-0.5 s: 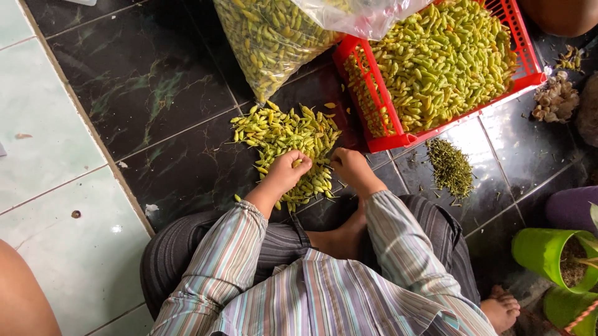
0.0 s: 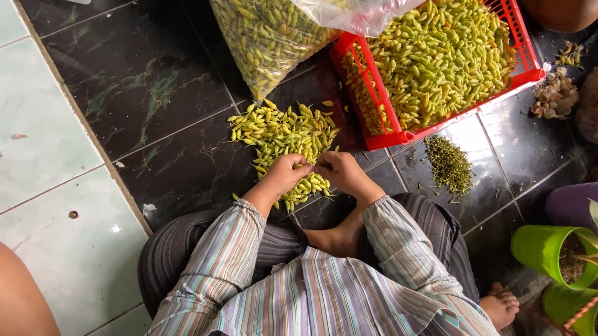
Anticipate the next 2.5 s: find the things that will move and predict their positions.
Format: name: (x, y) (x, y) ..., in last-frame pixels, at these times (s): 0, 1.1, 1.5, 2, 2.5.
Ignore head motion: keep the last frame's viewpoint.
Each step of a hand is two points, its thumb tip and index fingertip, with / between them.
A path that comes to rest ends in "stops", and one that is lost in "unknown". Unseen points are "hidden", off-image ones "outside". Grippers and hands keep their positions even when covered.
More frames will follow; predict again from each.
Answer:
left hand: (311, 168)/(311, 170) (312, 169)/(312, 165) (313, 171)/(312, 170) (313, 163)/(313, 164) (301, 154)/(303, 155)
right hand: (316, 169)/(319, 170) (317, 164)/(323, 169) (318, 168)/(324, 169) (323, 152)/(325, 157) (329, 159)/(328, 147)

